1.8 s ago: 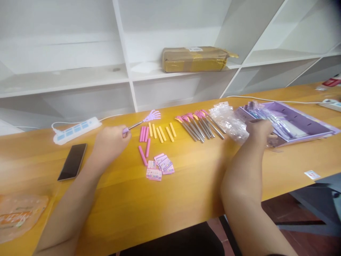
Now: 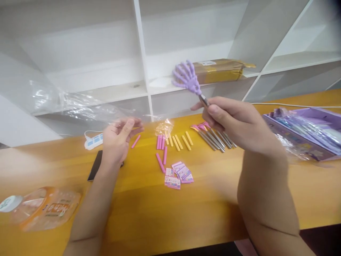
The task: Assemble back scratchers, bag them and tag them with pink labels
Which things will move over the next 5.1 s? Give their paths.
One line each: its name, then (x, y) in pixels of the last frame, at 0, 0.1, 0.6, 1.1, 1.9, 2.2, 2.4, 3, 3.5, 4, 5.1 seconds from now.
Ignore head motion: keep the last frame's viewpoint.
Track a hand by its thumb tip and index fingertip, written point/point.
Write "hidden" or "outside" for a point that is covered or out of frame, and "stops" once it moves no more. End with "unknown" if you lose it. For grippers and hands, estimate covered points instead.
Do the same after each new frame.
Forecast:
purple back scratcher: (205, 104) (206, 120) (192, 130) (184, 133) (168, 133) (161, 133) (150, 128) (138, 123) (135, 122) (127, 120) (140, 123)
clear plastic bag: (99, 112) (90, 114) (100, 114) (107, 116) (112, 113) (107, 109) (95, 110) (115, 109) (128, 116) (123, 117) (133, 118)
left hand: (134, 119)/(135, 123) (126, 117)/(126, 120) (117, 116)/(121, 121) (129, 122)/(131, 126) (144, 127)/(145, 126) (149, 129)/(147, 130) (129, 121)/(128, 122) (143, 125)/(143, 127) (154, 130)/(156, 135) (141, 124)/(145, 129) (169, 149)/(161, 136)
right hand: (209, 106)/(194, 111) (209, 126)/(199, 132) (198, 132)/(204, 145) (190, 135)/(186, 138) (174, 137)/(164, 112) (166, 142)/(162, 112) (174, 142)/(166, 125) (172, 150)/(182, 152) (162, 150)/(174, 138) (172, 147)/(169, 141) (167, 141)/(170, 143)

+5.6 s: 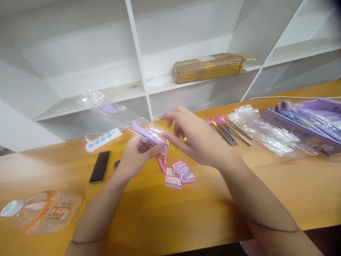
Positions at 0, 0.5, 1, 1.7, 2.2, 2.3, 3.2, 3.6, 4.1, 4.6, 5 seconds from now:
purple back scratcher: (133, 126) (132, 129) (131, 129) (144, 137) (142, 136) (140, 136) (134, 142) (115, 161) (112, 157) (110, 153) (109, 149)
clear plastic bag: (124, 119) (119, 121) (117, 119) (132, 123) (131, 123) (129, 121) (117, 125) (108, 154) (106, 150) (104, 147) (101, 144)
left hand: (166, 146)/(159, 141) (166, 147)/(163, 143) (165, 149)/(164, 145) (172, 174)/(173, 146) (169, 170)/(170, 144) (169, 170)/(169, 141) (169, 182)/(175, 149) (171, 204)/(180, 158) unknown
right hand: (163, 135)/(161, 123) (159, 141)/(175, 143) (164, 138)/(176, 141) (200, 95)/(148, 102) (198, 95)/(147, 105) (197, 96)/(145, 106) (220, 98)/(151, 97) (274, 104)/(156, 90) (220, 105)/(143, 103) (220, 97)/(147, 101) (203, 101)/(148, 101)

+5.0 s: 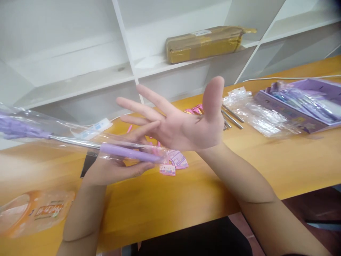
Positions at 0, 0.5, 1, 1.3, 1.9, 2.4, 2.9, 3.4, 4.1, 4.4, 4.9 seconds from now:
purple back scratcher: (84, 144) (89, 142) (151, 150) (148, 152) (145, 160) (145, 161) (144, 164) (144, 169) (146, 173) (147, 174) (147, 171)
clear plastic bag: (72, 138) (79, 136) (149, 142) (147, 147) (144, 155) (144, 156) (143, 160) (143, 162) (145, 165) stops
pink paper label: hidden hidden hidden hidden (175, 155) (175, 155) (175, 155) (146, 139) (138, 129) (138, 137) (137, 137)
left hand: (154, 165)/(161, 128) (154, 162)/(163, 142) (157, 180)/(163, 179) (144, 155)/(149, 147) (134, 133)/(133, 124) (132, 127)/(131, 130) (128, 121)/(130, 130) (133, 119)/(132, 135) (130, 120)/(136, 134) (131, 120)/(137, 131) (128, 117)/(135, 126)
right hand: (199, 74)/(130, 80) (206, 75)/(132, 88) (138, 139)/(142, 134) (139, 148)/(147, 147) (173, 158)/(176, 145) (177, 157)/(179, 149) (176, 159)/(177, 150) (154, 141)/(156, 138) (144, 126)/(145, 127) (145, 132)/(142, 134) (145, 135)/(144, 134)

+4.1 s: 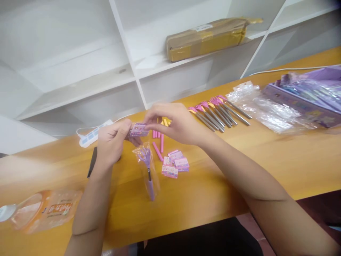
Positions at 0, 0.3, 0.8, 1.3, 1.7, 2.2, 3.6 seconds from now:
purple back scratcher: (149, 173) (150, 174) (149, 171) (148, 169) (148, 168) (151, 166) (316, 91)
clear plastic bag: (147, 165) (148, 167) (148, 165) (147, 162) (147, 161) (149, 159) (313, 88)
pink paper label: (139, 130) (139, 138) (138, 138) (137, 135) (138, 134) (136, 131) (292, 70)
left hand: (131, 122)/(137, 135) (132, 122)/(138, 132) (129, 119)/(137, 127) (122, 121)/(135, 128) (139, 129)/(137, 126) (141, 132)/(137, 122) (153, 132)/(154, 130)
right hand: (145, 127)/(146, 127) (146, 132)/(143, 135) (146, 136)/(145, 135) (144, 150)/(150, 145) (144, 151)/(147, 145) (138, 133)/(147, 142) (308, 93)/(318, 89)

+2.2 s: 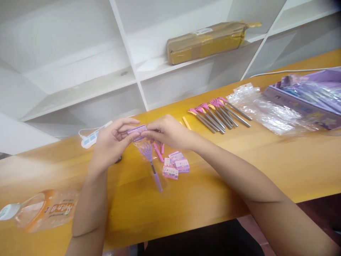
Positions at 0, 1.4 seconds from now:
purple back scratcher: (152, 166) (318, 92)
clear plastic bag: (150, 160) (315, 90)
pink paper label: (137, 132) (293, 72)
left hand: (142, 133)/(138, 124) (155, 133)/(155, 131)
right hand: (140, 134)/(148, 143) (310, 94)/(320, 91)

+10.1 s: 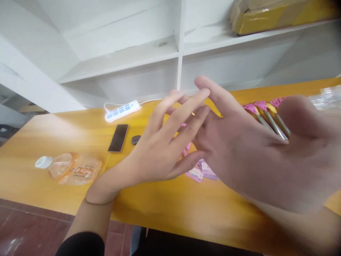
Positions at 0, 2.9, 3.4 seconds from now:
left hand: (206, 151)/(211, 120) (175, 131)/(175, 133) (182, 131)/(184, 128)
right hand: (271, 84)/(190, 82) outside/(312, 59) outside

